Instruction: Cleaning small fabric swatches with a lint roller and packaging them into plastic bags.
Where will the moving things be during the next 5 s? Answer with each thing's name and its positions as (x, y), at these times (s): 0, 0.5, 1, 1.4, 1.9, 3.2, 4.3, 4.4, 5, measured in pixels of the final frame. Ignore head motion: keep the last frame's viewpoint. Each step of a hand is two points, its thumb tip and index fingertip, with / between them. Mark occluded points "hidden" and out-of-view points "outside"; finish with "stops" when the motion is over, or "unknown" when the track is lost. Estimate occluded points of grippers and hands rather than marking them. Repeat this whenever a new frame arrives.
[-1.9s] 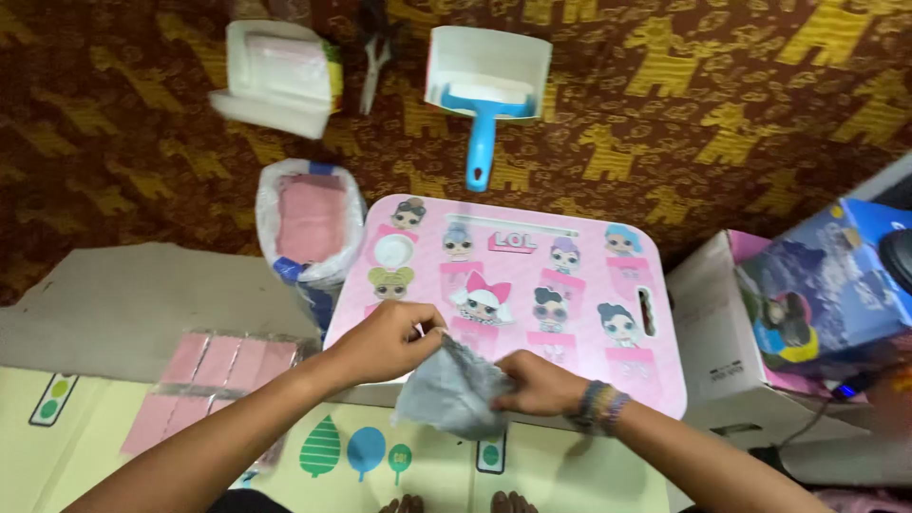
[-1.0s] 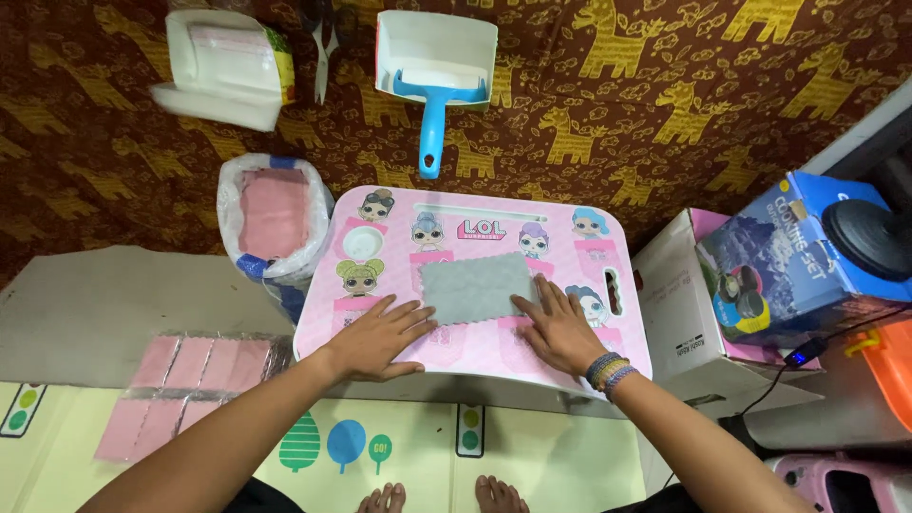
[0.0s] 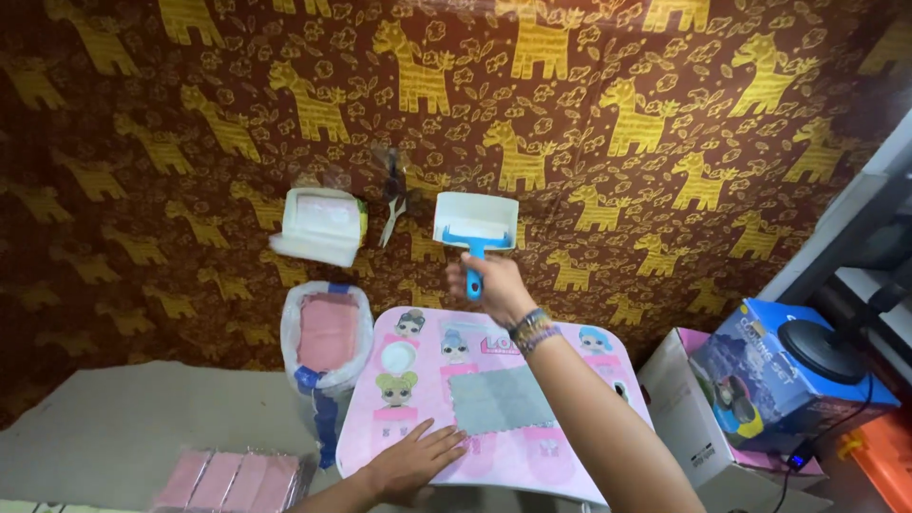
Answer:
blue-handled lint roller: (476, 252) (545, 317) (540, 409) (524, 366) (543, 416) (489, 416) (515, 420) (516, 411) (505, 393)
left hand: (426, 495)/(464, 448) (423, 483)/(460, 443) (423, 482)/(460, 443) (424, 483)/(460, 443) (428, 478)/(462, 445) (436, 483)/(449, 463) (437, 480)/(456, 443) stops
right hand: (468, 253)/(460, 259) (545, 353)/(556, 320) (546, 427)/(547, 405) (527, 380)/(528, 362) (549, 435)/(552, 413) (495, 434)/(498, 414) (523, 435)/(524, 415) (522, 425)/(523, 407) (509, 418)/(512, 392)

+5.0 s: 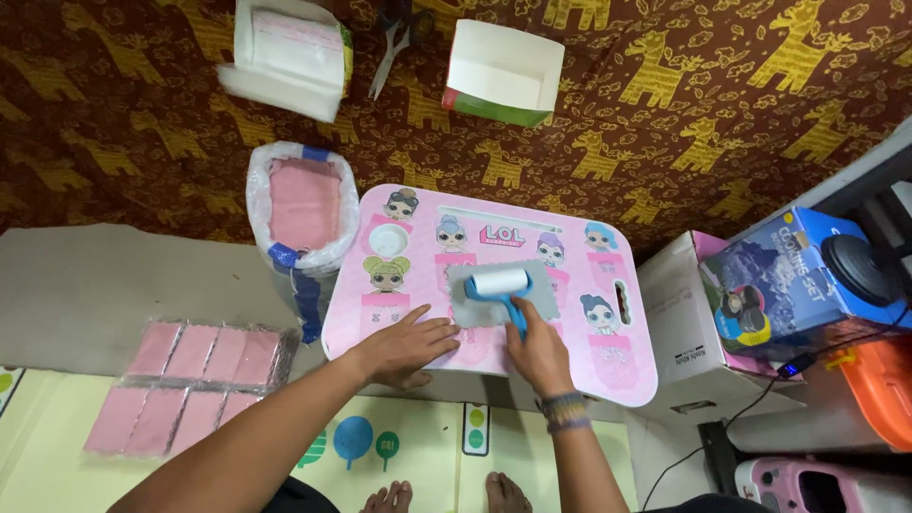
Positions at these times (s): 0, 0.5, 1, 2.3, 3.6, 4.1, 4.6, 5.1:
blue-handled lint roller: (504, 296) (525, 304) (523, 298) (542, 329) (459, 283) (492, 341) (495, 278) (542, 327)
left hand: (421, 380)/(455, 343) (422, 380)/(454, 346) (423, 379)/(453, 346) (421, 377)/(450, 347) (423, 353)/(399, 345) (426, 352)/(414, 341) (419, 389)/(453, 350) (422, 378)/(453, 346)
right hand: (509, 324)/(515, 297) (535, 323)/(538, 302) (527, 327)/(532, 301) (549, 350)/(554, 328) (464, 307)/(469, 282) (505, 366)/(507, 338) (501, 304)/(506, 278) (557, 350)/(558, 327)

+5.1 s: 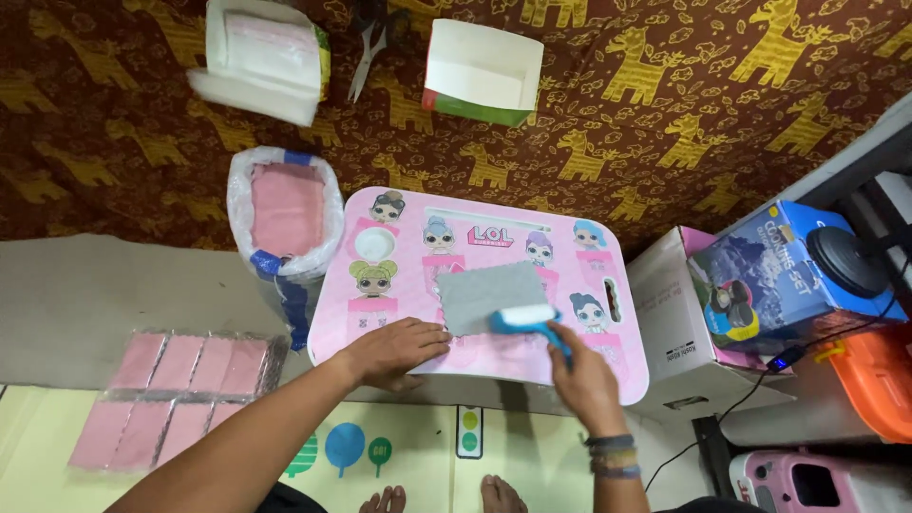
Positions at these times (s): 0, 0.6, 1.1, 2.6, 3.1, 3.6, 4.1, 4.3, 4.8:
blue-handled lint roller: (536, 326) (520, 285) (543, 300) (498, 273) (516, 336) (467, 274) (487, 341) (470, 318) (460, 290)
left hand: (416, 381)/(446, 348) (414, 384)/(443, 351) (413, 383)/(443, 350) (410, 381)/(442, 347) (419, 379)/(432, 351) (415, 365)/(407, 350) (413, 353)/(397, 351) stops
right hand: (551, 349)/(551, 325) (527, 309)/(530, 284) (552, 320)/(554, 298) (502, 296)/(507, 271) (523, 358)/(527, 333) (472, 300)/(477, 272) (495, 366)/(498, 338) (475, 340)/(479, 317) (464, 317)/(470, 287)

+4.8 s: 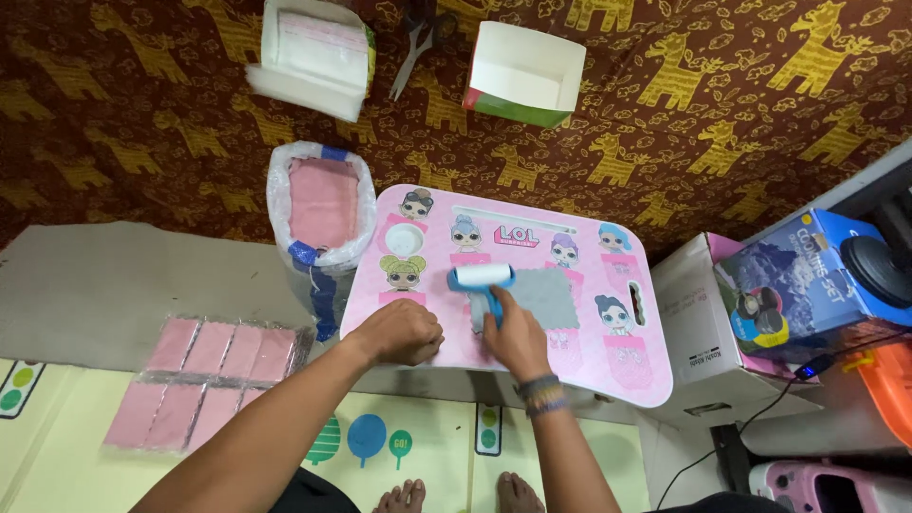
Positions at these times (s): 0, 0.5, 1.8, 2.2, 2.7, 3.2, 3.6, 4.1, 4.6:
blue-handled lint roller: (486, 288) (538, 338) (547, 280) (567, 333) (564, 352) (632, 260) (547, 97) (519, 125) (514, 123)
left hand: (436, 344)/(422, 344) (448, 369)/(460, 342) (448, 381)/(466, 350) (452, 378)/(471, 347) (438, 389)/(466, 343) (428, 359)/(456, 333) (438, 349)/(451, 332) (426, 355)/(453, 330) (451, 396)/(474, 335)
right hand: (489, 314)/(496, 286) (545, 361)/(551, 335) (552, 305)/(557, 279) (574, 362)/(580, 334) (570, 366)/(560, 374) (650, 256)/(626, 263) (541, 140)/(531, 133) (524, 137)/(507, 150) (536, 296)/(519, 280)

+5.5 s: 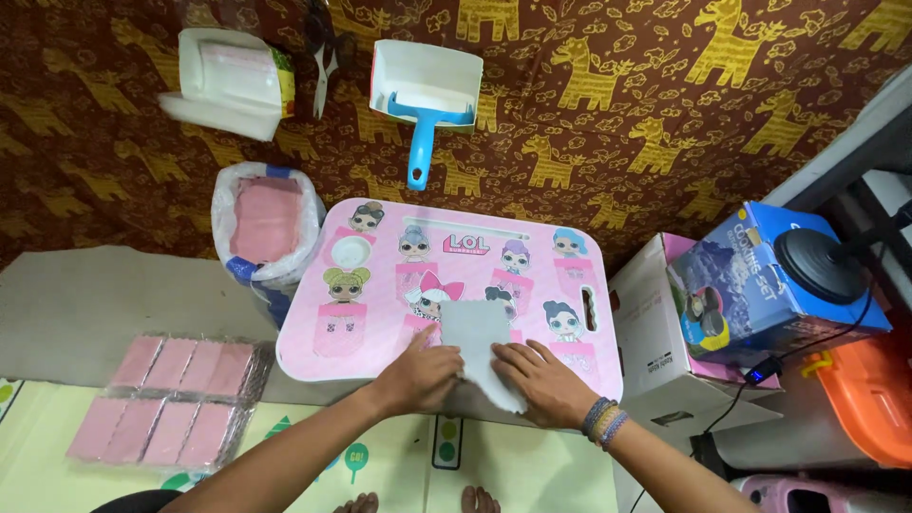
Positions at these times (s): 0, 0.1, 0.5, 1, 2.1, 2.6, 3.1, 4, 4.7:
grey and pink fabric swatch: (477, 346) (476, 341) (475, 330) (475, 331) (475, 331) (475, 333) (470, 301) (454, 313) (454, 313)
blue-handled lint roller: (426, 128) (426, 128) (426, 128) (426, 128) (426, 128) (426, 128) (426, 128) (426, 128) (474, 195)
left hand: (454, 383)/(458, 373) (455, 362)/(451, 360) (451, 329)/(445, 319) (454, 335)/(445, 310) (450, 333)/(440, 308) (447, 338)/(449, 316) (468, 364)/(454, 326) (421, 392)/(439, 358) (418, 383)/(443, 351)
right hand: (522, 408)/(495, 360) (513, 394)/(497, 357) (492, 337)/(505, 340) (501, 331)/(510, 336) (502, 334)/(512, 341) (501, 339)/(501, 319) (467, 304)/(465, 277) (464, 211)/(448, 218) (479, 252)/(469, 230)

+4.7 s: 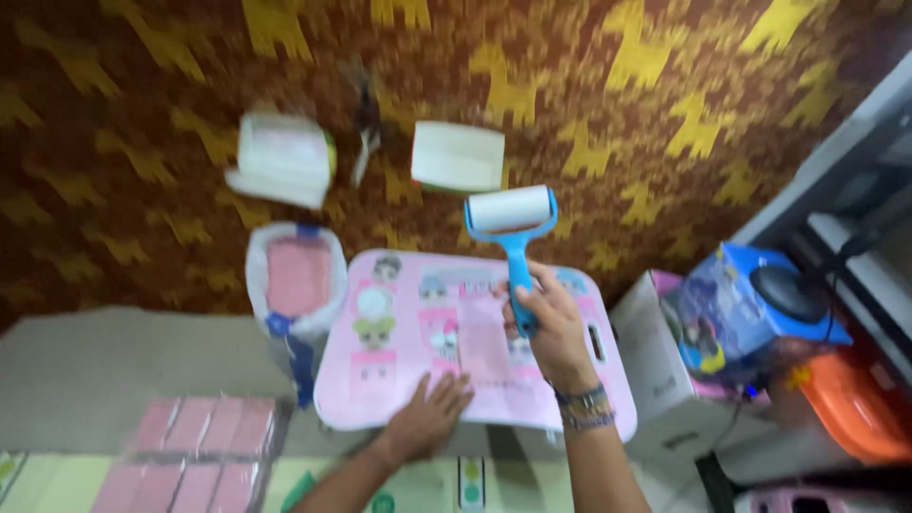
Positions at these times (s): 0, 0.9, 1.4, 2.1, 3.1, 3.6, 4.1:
blue-handled lint roller: (514, 242) (493, 343) (506, 387) (482, 351) (503, 339) (519, 390) (491, 369)
left hand: (445, 424)/(468, 390) (445, 424)/(469, 390) (414, 438)/(445, 403) (409, 421)/(421, 387) (447, 438)/(470, 391) (446, 432)/(465, 395) (416, 403)/(413, 377)
right hand: (523, 290)/(510, 272) (502, 363)/(497, 368) (515, 412)/(506, 408) (491, 373)/(487, 379) (508, 358)/(501, 357) (530, 419)/(519, 414) (502, 392)/(498, 396)

